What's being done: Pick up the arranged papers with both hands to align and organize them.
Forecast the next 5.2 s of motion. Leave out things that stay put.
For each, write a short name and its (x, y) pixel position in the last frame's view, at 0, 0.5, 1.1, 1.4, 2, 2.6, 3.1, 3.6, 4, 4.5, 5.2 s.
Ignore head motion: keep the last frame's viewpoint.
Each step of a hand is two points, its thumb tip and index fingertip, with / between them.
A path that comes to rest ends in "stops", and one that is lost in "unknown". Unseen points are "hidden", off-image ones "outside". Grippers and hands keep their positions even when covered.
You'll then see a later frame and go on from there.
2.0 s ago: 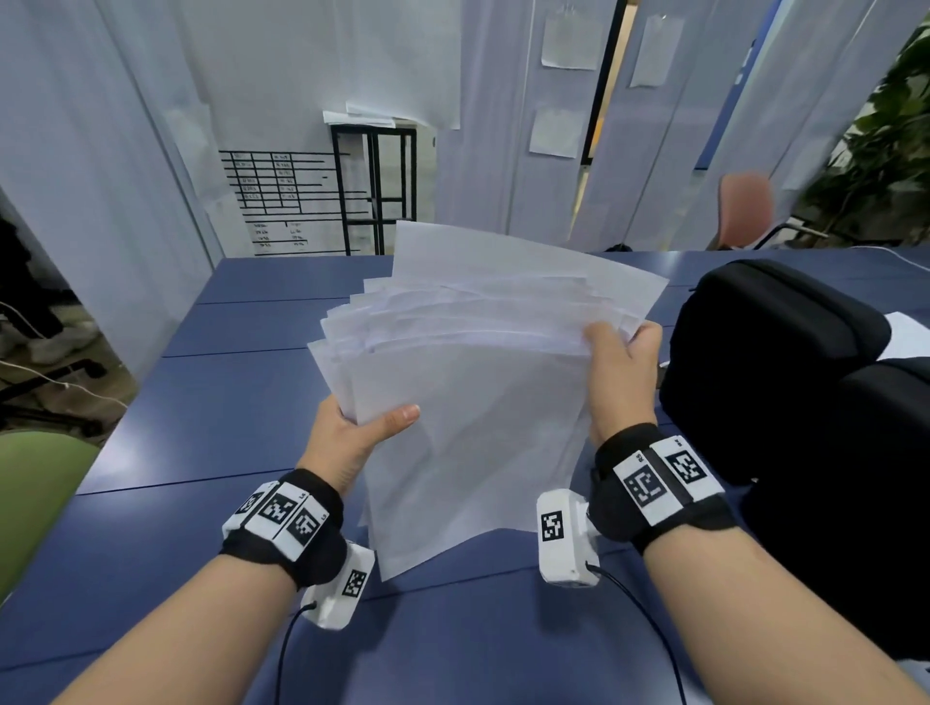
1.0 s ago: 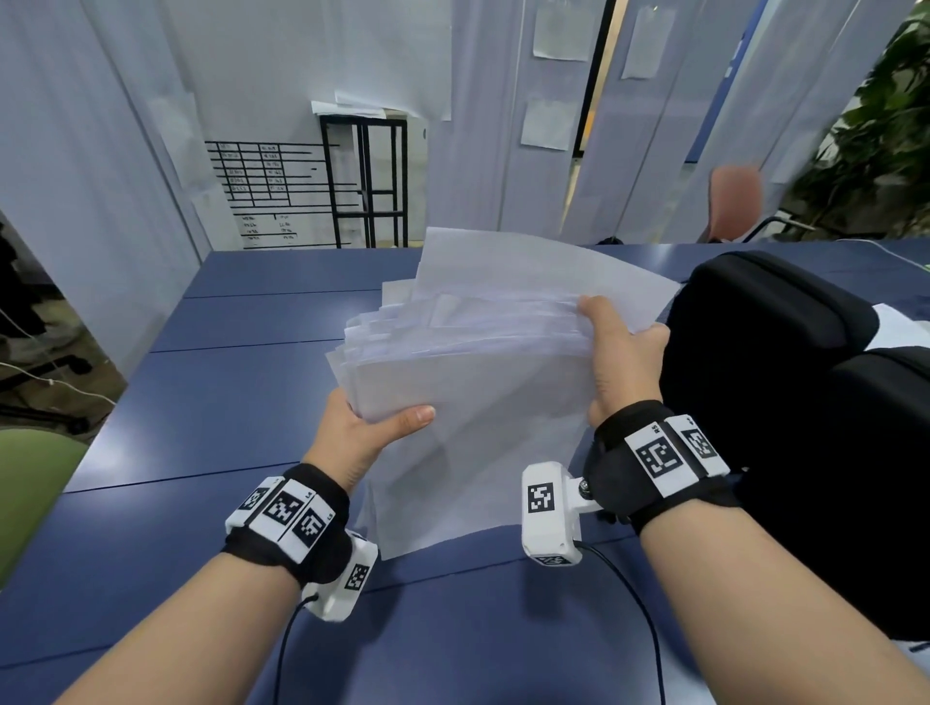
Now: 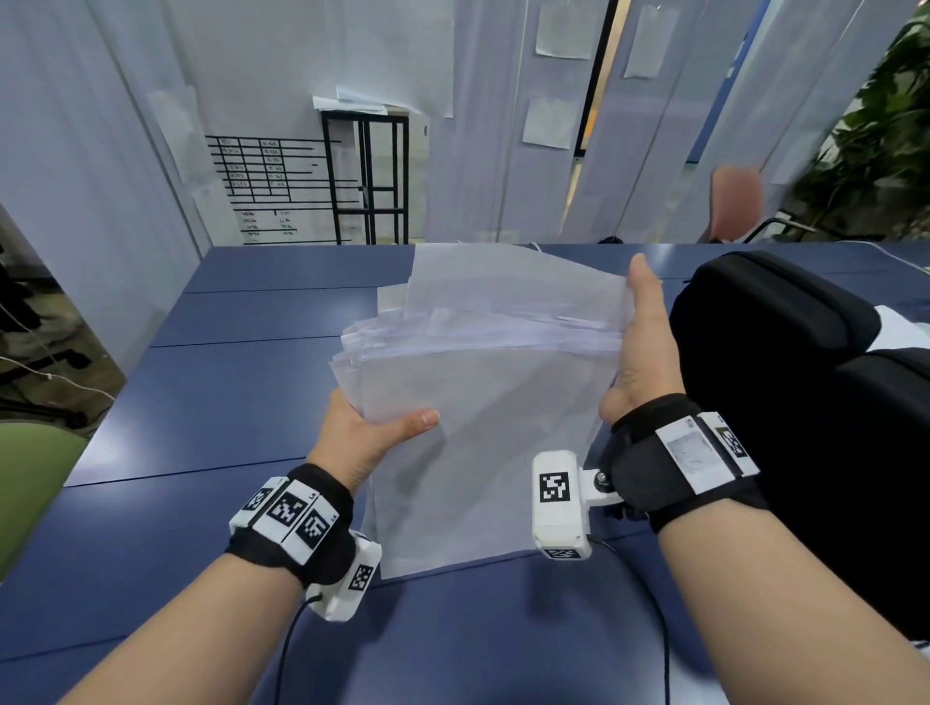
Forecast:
stack of white paper sheets: (480, 398) (468, 385) (496, 305) (531, 274) (521, 335) (522, 355) (509, 365) (492, 370) (514, 350) (527, 361) (514, 366)
left hand: (436, 421)/(425, 373) (412, 396)/(393, 368) (416, 342)/(399, 304) (458, 317)/(445, 266) (457, 387)/(441, 363) (469, 401)/(458, 353) (457, 395)/(438, 368) (425, 363)/(423, 347) (460, 370)/(438, 345) (454, 271)/(406, 264) (411, 282)/(401, 287)
right hand: (620, 252)/(580, 283) (563, 321)/(572, 303) (558, 358)/(559, 334) (564, 327)/(571, 303) (609, 330)/(594, 318) (657, 330)/(668, 336) (652, 343)/(584, 347) (554, 397)/(555, 371) (560, 387)/(570, 354) (566, 402)/(568, 361) (561, 412)/(565, 364)

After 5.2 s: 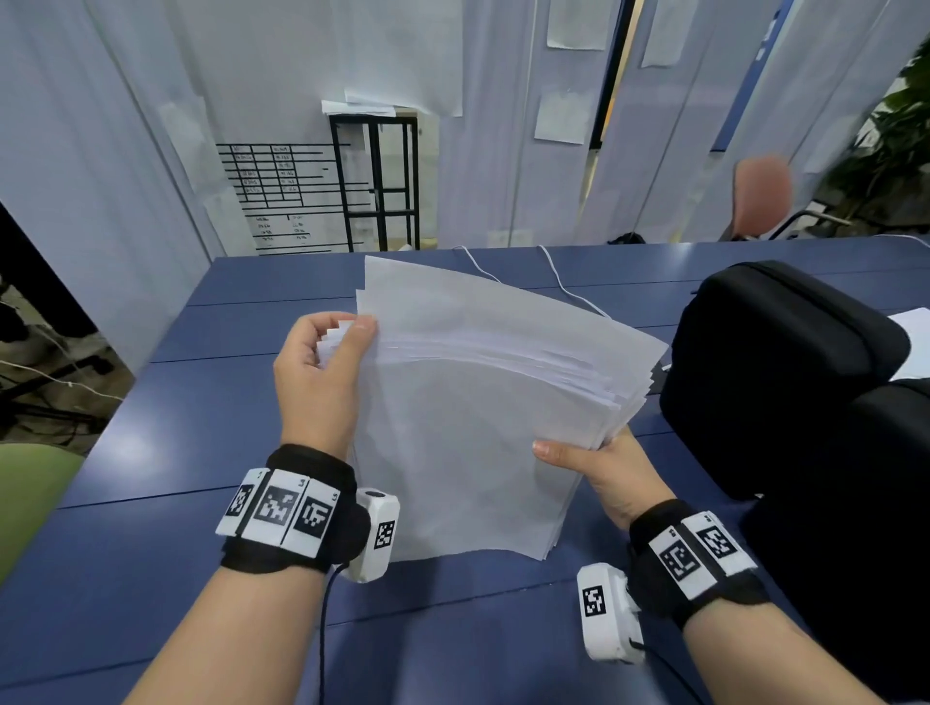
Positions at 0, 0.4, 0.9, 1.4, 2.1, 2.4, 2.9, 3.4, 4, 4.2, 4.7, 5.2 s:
stack of white paper sheets: (484, 404) (473, 411) (467, 425) (478, 427) (476, 442) (472, 452) (450, 472) (472, 421) (478, 381) (484, 428) (476, 449) (469, 443)
left hand: (368, 317)/(358, 322) (345, 312)/(344, 315) (358, 332)/(348, 283) (429, 376)/(421, 310) (431, 390)/(417, 301) (455, 420)/(432, 355) (325, 451)/(305, 399) (408, 424)/(382, 392) (418, 387)/(388, 358) (439, 451)/(407, 400) (438, 488)/(426, 418) (432, 480)/(411, 412)
right hand: (537, 452)/(544, 397) (540, 448)/(542, 409) (546, 448)/(538, 402) (550, 453)/(539, 403) (543, 449)/(539, 403) (535, 450)/(531, 413) (538, 444)/(532, 427) (563, 411)/(554, 390) (546, 390)/(544, 369) (546, 409)/(571, 366) (598, 335)/(607, 349) (591, 350)/(620, 340)

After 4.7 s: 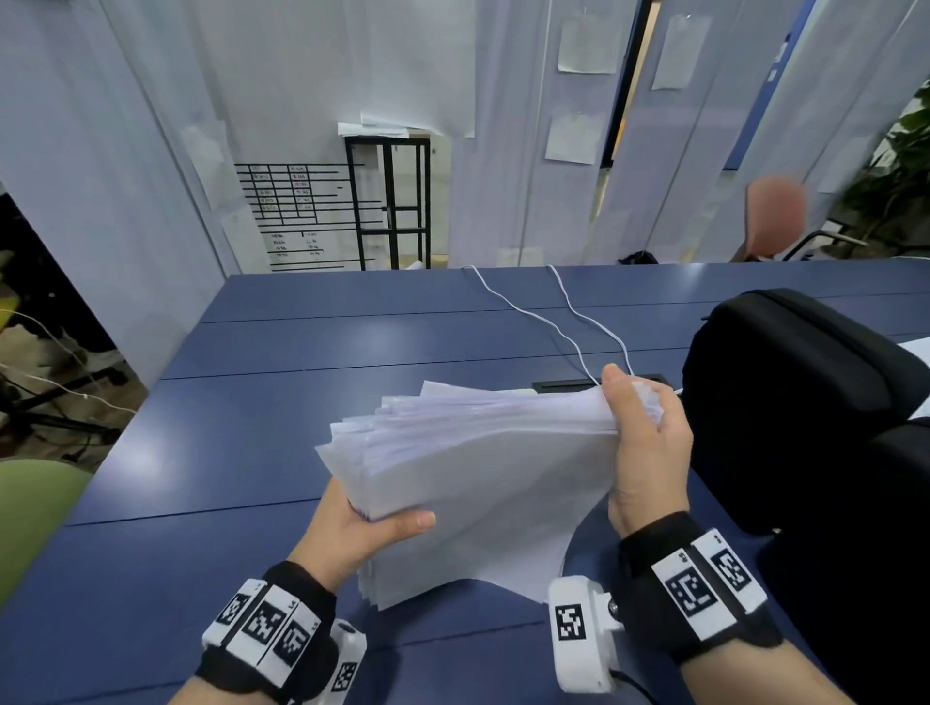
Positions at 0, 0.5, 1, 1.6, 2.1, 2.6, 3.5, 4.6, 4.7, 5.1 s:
stack of white paper sheets: (477, 484) (469, 478) (462, 490) (459, 486) (458, 490) (476, 456) (470, 487) (468, 476) (457, 474) (463, 483)
left hand: (437, 525)/(426, 449) (430, 517)/(411, 443) (421, 520)/(413, 448) (422, 519)/(413, 447) (398, 486)/(392, 433) (423, 468)/(388, 407) (426, 509)/(409, 459) (423, 510)/(412, 451) (421, 504)/(412, 452) (421, 500)/(419, 446)
right hand: (603, 369)/(612, 382) (596, 384)/(625, 375) (582, 358)/(601, 361) (555, 358)/(595, 331) (526, 489)/(546, 422) (555, 459)/(570, 414) (528, 492)/(557, 439) (565, 501)/(559, 425) (561, 500)/(554, 421) (524, 473)/(535, 421)

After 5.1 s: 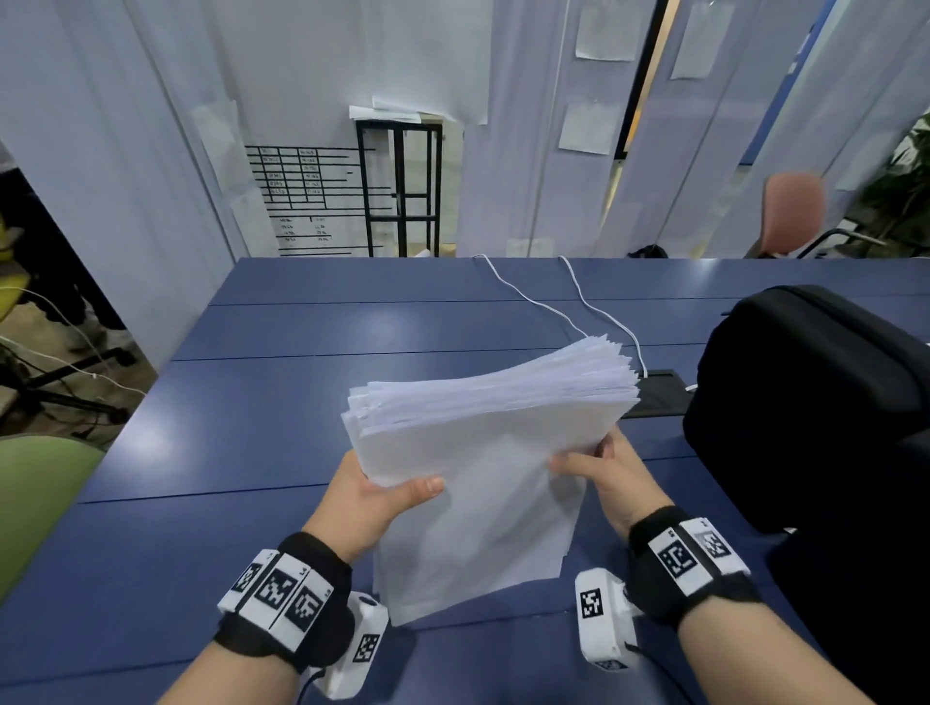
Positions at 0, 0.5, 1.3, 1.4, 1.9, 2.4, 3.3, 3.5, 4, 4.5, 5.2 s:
stack of white paper sheets: (482, 472) (494, 472) (507, 460) (510, 428) (508, 448) (511, 445) (508, 448) (506, 448) (506, 452) (507, 442) (513, 461)
left hand: (443, 489)/(440, 434) (442, 423)/(402, 385) (415, 362)/(402, 342) (452, 396)/(425, 362) (467, 474)/(438, 437) (470, 475)/(461, 440) (473, 476)/(457, 434) (472, 477)/(458, 432) (473, 479)/(468, 426) (473, 444)/(460, 423) (466, 433)/(400, 360)
right hand: (543, 465)/(554, 413) (559, 456)/(585, 405) (572, 425)/(586, 395) (583, 411)/(602, 379) (550, 477)/(561, 437) (599, 400)/(624, 379) (625, 352)/(649, 358) (619, 350)/(651, 355) (598, 352)/(637, 345) (576, 440)/(583, 408) (573, 480)/(570, 431)

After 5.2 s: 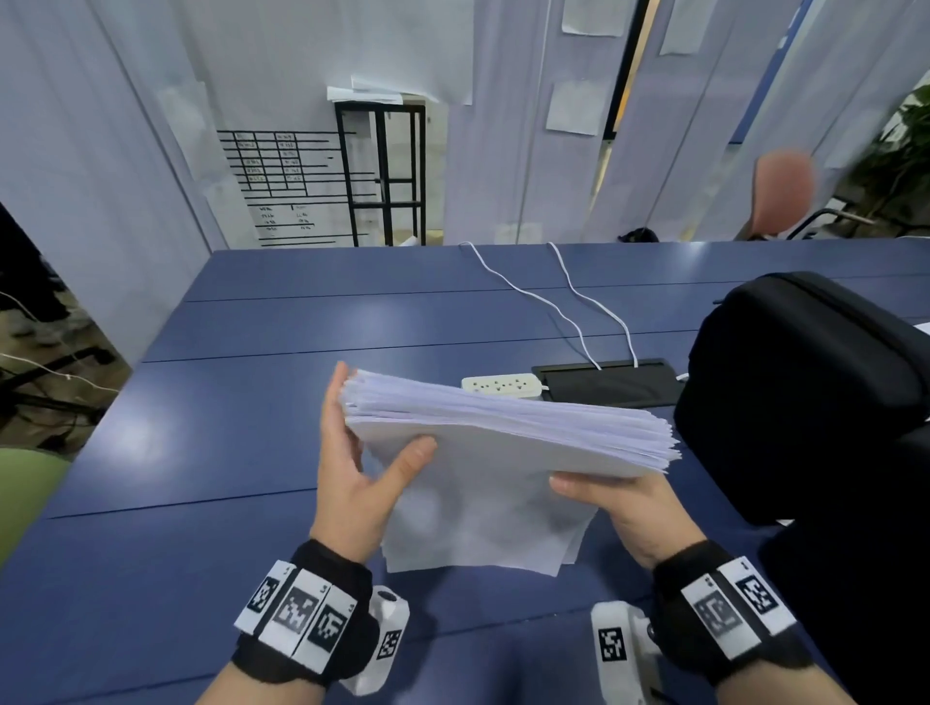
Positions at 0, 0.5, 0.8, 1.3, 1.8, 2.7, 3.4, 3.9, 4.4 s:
stack of white paper sheets: (494, 472) (494, 461) (491, 466) (483, 473) (476, 485) (475, 486) (480, 484) (476, 472) (466, 483)
left hand: (440, 449)/(371, 366) (437, 431)/(416, 382) (409, 404)/(415, 379) (428, 469)/(398, 403) (381, 390)/(376, 359) (342, 356)/(384, 351) (430, 465)/(427, 416) (434, 479)/(413, 432) (429, 486)/(422, 425)
right hand: (559, 489)/(556, 436) (552, 463)/(557, 416) (543, 445)/(549, 426) (544, 488)/(542, 436) (536, 499)/(532, 441) (529, 506)/(525, 447) (544, 460)/(543, 435) (538, 490)/(562, 428) (590, 356)/(600, 365)

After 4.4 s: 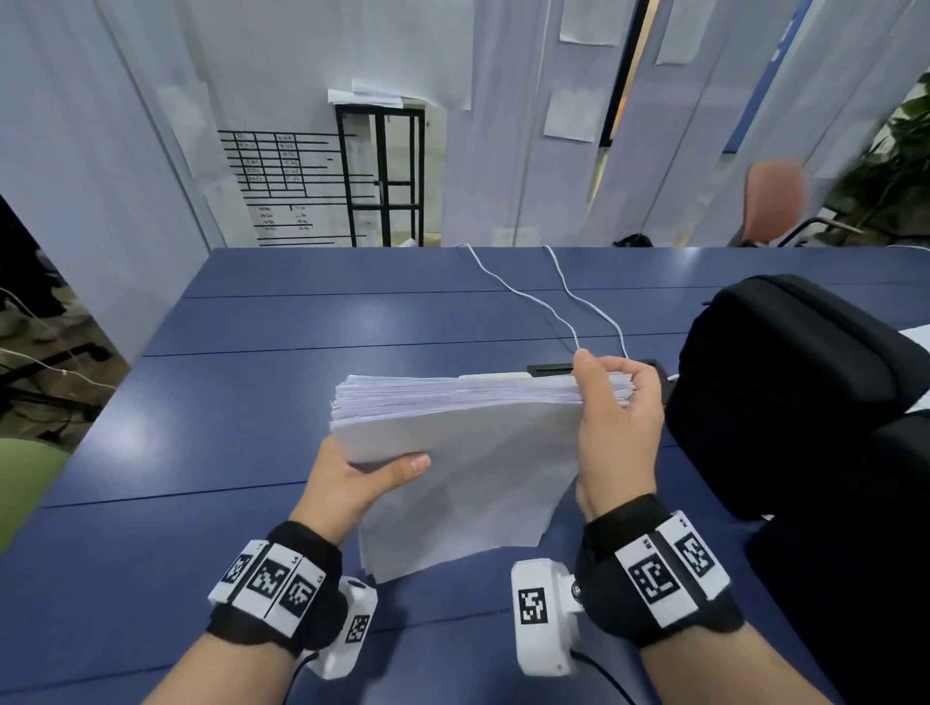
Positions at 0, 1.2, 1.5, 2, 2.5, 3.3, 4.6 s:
stack of white paper sheets: (462, 467) (463, 491) (451, 473) (455, 452) (456, 481) (465, 473) (456, 466)
left hand: (427, 469)/(420, 412) (427, 496)/(411, 454) (417, 485)/(409, 440) (407, 460)/(398, 417) (417, 494)/(415, 469) (427, 494)/(411, 456) (411, 484)/(408, 425)
right hand: (581, 346)/(590, 357) (524, 471)/(540, 434) (535, 466)/(553, 421) (531, 454)/(540, 411) (520, 463)/(551, 404) (552, 455)/(583, 406) (544, 478)/(559, 457)

